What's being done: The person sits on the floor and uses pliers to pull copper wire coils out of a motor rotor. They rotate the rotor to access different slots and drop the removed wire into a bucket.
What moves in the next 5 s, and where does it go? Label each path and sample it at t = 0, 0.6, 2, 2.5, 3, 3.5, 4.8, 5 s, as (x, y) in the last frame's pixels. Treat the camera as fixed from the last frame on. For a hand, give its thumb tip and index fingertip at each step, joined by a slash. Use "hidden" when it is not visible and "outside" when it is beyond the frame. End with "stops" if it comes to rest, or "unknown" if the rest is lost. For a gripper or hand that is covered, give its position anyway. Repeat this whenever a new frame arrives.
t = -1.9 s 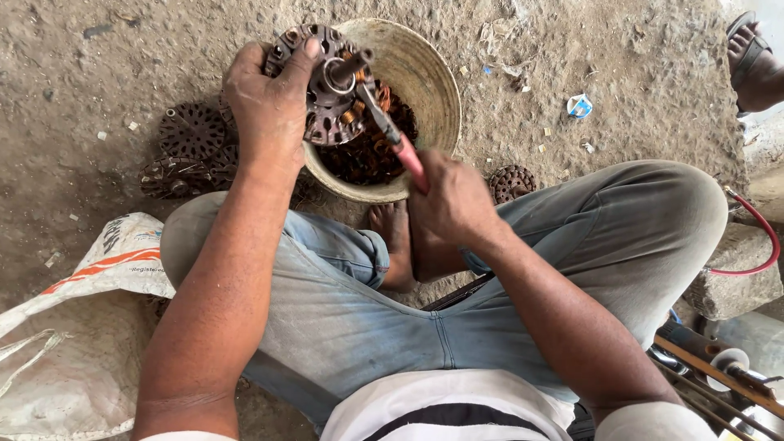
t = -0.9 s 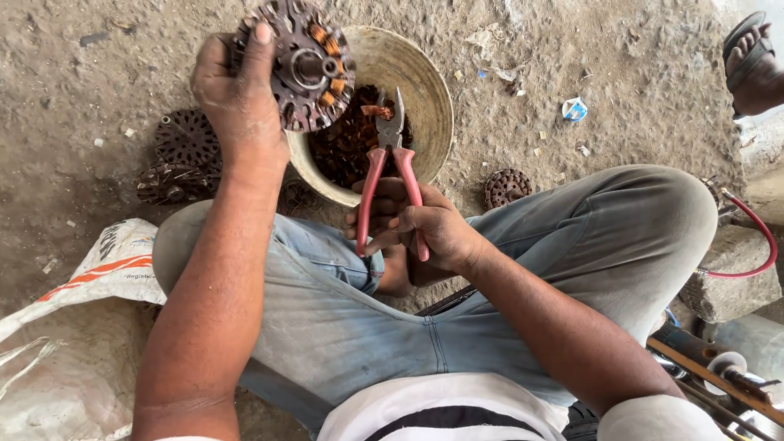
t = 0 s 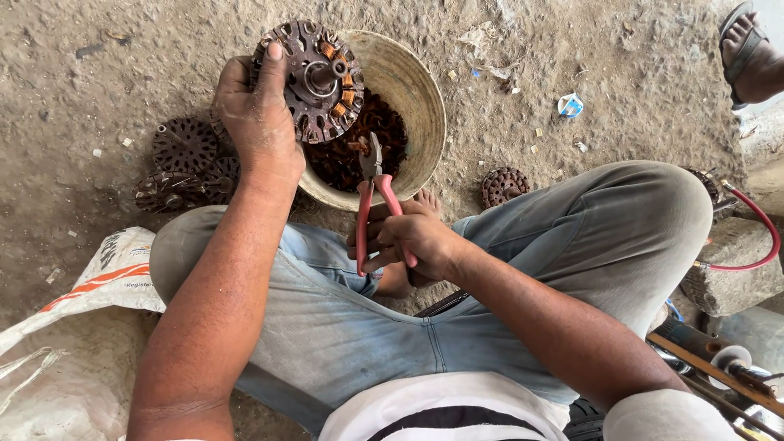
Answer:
round brown motor rotor with shaft: (310, 81) (307, 84) (306, 75) (310, 70) (291, 73) (344, 74) (306, 73) (335, 76)
red-handled pliers: (375, 183) (377, 171) (378, 150) (381, 154) (378, 144) (382, 153) (372, 163) (376, 161)
small copper wire coil: (339, 109) (336, 112) hidden (340, 97) (324, 99) hidden hidden hidden
left hand: (275, 54)/(275, 75) (275, 54)/(271, 82) (288, 51)/(281, 75) (288, 44)/(277, 66) (261, 46)/(254, 72) (354, 69)/(334, 77) (289, 44)/(279, 63) (344, 66)/(328, 74)
right hand: (383, 231)/(361, 214) (392, 231)/(358, 207) (391, 195)/(405, 191) (384, 201)/(394, 202) (394, 186)/(402, 161) (393, 196)/(405, 193) (378, 205)/(379, 194) (381, 202)/(384, 193)

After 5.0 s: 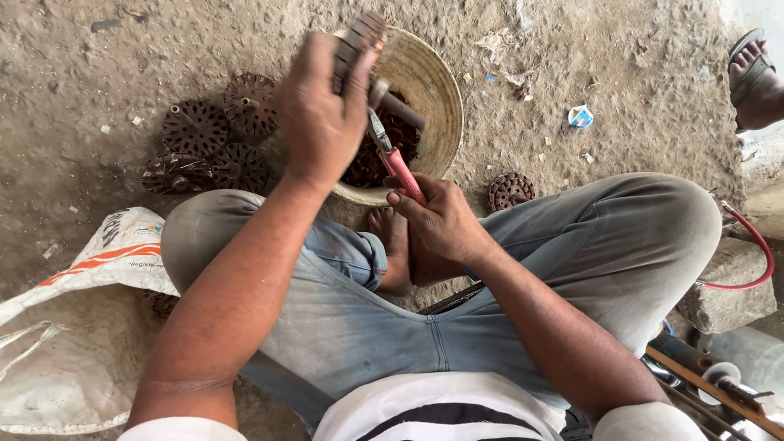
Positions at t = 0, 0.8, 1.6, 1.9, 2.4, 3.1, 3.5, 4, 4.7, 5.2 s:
round brown motor rotor with shaft: (358, 64) (330, 63) (347, 74) (329, 83) (303, 58) (382, 137) (368, 125) (308, 61) (310, 71) (315, 67)
red-handled pliers: (390, 154) (380, 184) (396, 162) (405, 124) (411, 129) (439, 114) (433, 116) (429, 129) (398, 157) (410, 134)
small copper wire coil: hidden (345, 113) (363, 78) (369, 68) (384, 73) (411, 50) (394, 60) (404, 63) hidden hidden
left hand: (368, 54)/(350, 61) (273, 30)/(286, 33) (336, 45)/(327, 59) (305, 54)/(302, 65) (262, 29)/(267, 42) (388, 96)/(375, 44) (364, 69)/(376, 63) (255, 19)/(271, 36) (273, 28)/(274, 57) (284, 44)/(280, 55)
right hand: (393, 196)/(395, 186) (406, 242)/(401, 242) (390, 212)/(389, 219) (405, 151)/(423, 155) (410, 176)/(420, 161) (435, 167)/(444, 157) (442, 159)/(448, 133) (420, 179)/(417, 181) (409, 219)/(385, 188) (412, 198)/(402, 178)

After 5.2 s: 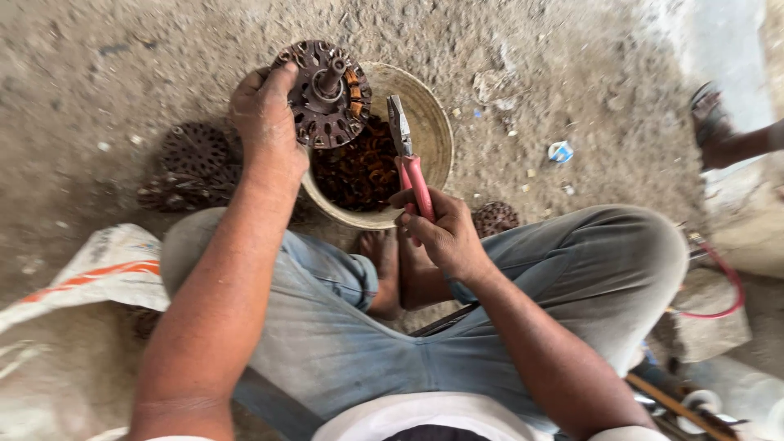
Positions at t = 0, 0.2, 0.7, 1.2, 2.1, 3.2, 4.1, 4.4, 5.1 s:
round brown motor rotor with shaft: (321, 94) (322, 94) (328, 83) (351, 88) (320, 79) (405, 150) (342, 87) (324, 68) (340, 75)
red-handled pliers: (407, 159) (407, 158) (421, 147) (381, 170) (403, 160) (465, 130) (435, 147) (390, 169) (402, 164)
small copper wire coil: (355, 108) (356, 106) (364, 97) (384, 113) (358, 97) (433, 173) (381, 106) (365, 76) (388, 78)
left hand: (294, 73)/(289, 82) (289, 72)/(285, 74) (316, 73)/(291, 47) (349, 86)/(320, 42) (292, 58)/(288, 56) (380, 129)/(395, 128) (312, 94)/(318, 75) (308, 95)/(316, 73) (339, 116)/(336, 88)
right hand: (407, 218)/(397, 199) (408, 218)/(403, 202) (410, 201)/(410, 198) (392, 220)/(384, 210) (410, 209)/(410, 184) (432, 185)/(440, 177) (427, 212)/(417, 170) (414, 240)/(382, 189) (445, 232)/(379, 193)

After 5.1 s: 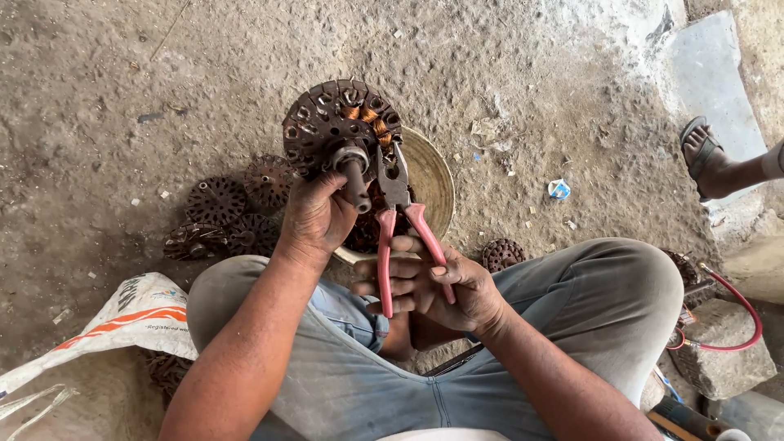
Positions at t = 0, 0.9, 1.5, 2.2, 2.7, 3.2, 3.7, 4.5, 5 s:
round brown motor rotor with shaft: (342, 137) (355, 135) (357, 139) (355, 152) (361, 149) (347, 144) (340, 146) (358, 146) (368, 146)
red-handled pliers: (398, 212) (404, 200) (412, 218) (405, 235) (406, 230) (406, 187) (421, 182) (412, 183) (395, 205)
small copper wire coil: (383, 137) (394, 138) (399, 149) (392, 161) (395, 156) (379, 137) hidden hidden hidden
left hand: (342, 172)/(339, 148) (355, 171)/(356, 158) (348, 183)/(356, 169) (308, 158)/(338, 136) (329, 140)/(347, 141) (311, 134)/(323, 130) (317, 129)/(319, 123) (362, 137)/(357, 144) (380, 140)/(365, 131)
right hand: (439, 271)/(379, 239) (438, 268)/(391, 230) (429, 278)/(378, 269) (412, 304)/(388, 298) (393, 269)/(394, 263) (420, 223)/(445, 200) (429, 222)/(430, 190) (431, 224)/(430, 186) (410, 245)/(415, 215)

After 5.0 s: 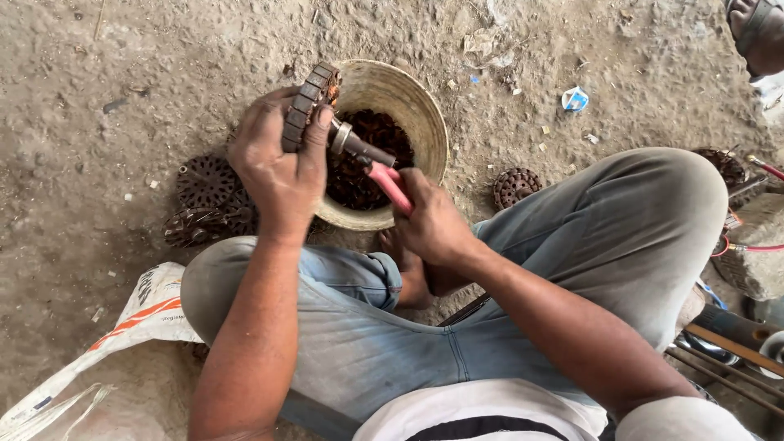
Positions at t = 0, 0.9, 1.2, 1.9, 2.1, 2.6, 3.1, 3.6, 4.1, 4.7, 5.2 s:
round brown motor rotor with shaft: (315, 115) (266, 128) (279, 117) (311, 126) (272, 123) (275, 122) (276, 120) (292, 112) (293, 119) (294, 128) (294, 134)
red-handled pliers: (375, 169) (362, 216) (364, 186) (386, 145) (386, 152) (374, 174) (375, 178) (367, 191) (360, 190) (359, 207) (362, 220)
small copper wire coil: hidden (304, 157) (313, 134) (329, 100) (340, 89) (332, 120) (352, 118) hidden hidden hidden hidden
small copper wire coil: hidden (300, 126) (320, 114) (303, 102) (299, 99) (301, 100) (302, 98) (315, 105) (330, 113) (333, 132) (338, 141)
left hand: (324, 106)/(309, 97) (203, 117)/(222, 87) (234, 97)/(258, 94) (259, 99)/(270, 107) (220, 102)/(240, 90) (220, 100)/(241, 102) (222, 100)/(244, 95) (247, 90)/(260, 100) (235, 103)/(257, 91) (241, 126)/(263, 93) (254, 132)/(251, 100)
right hand: (398, 210)/(399, 175) (392, 280)/(360, 276) (375, 240)/(367, 212) (404, 172)/(424, 156) (389, 200)/(404, 181) (384, 221)/(400, 204) (381, 244)/(373, 241) (382, 259)/(365, 252) (395, 277)/(341, 231) (386, 287)/(332, 261) (379, 301)/(347, 293)

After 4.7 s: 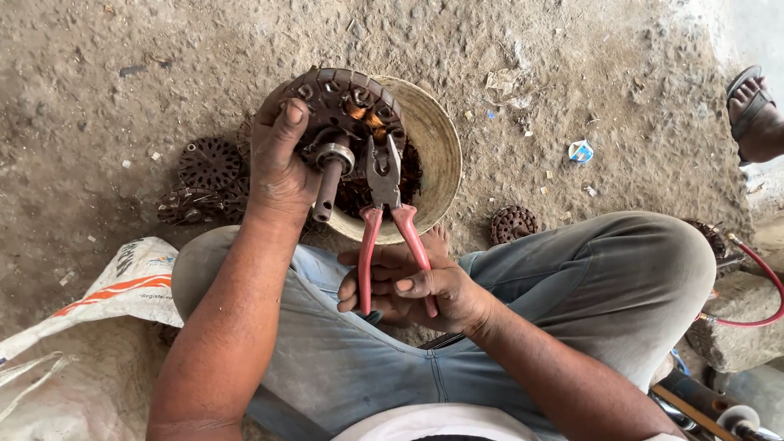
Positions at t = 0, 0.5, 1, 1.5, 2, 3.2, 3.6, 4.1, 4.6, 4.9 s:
round brown motor rotor with shaft: (343, 123) (342, 128) (357, 121) (370, 129) (330, 135) (383, 115) (340, 121) (300, 125) (316, 131) (354, 137)
red-handled pliers: (387, 209) (389, 223) (398, 204) (425, 163) (415, 163) (405, 180) (385, 220) (360, 254) (378, 242) (404, 234)
small copper wire coil: (380, 134) (383, 143) (393, 125) hidden hidden hidden hidden (321, 181) (343, 178) (378, 171)
left hand: (298, 110)/(319, 83) (307, 119)/(306, 88) (331, 112)/(339, 87) (358, 114)/(344, 110) (308, 106)/(306, 109) (405, 131)/(369, 104) (331, 136)/(325, 113) (236, 119)/(285, 89) (274, 118)/(300, 81) (332, 120)/(343, 115)
right hand: (404, 291)/(347, 258) (395, 304)/(359, 291) (379, 255)/(380, 251) (446, 189)/(460, 182) (429, 201)/(445, 199) (408, 224)/(416, 195) (389, 284)/(383, 255) (397, 350)/(356, 315) (399, 317)/(356, 279) (387, 286)/(383, 264)

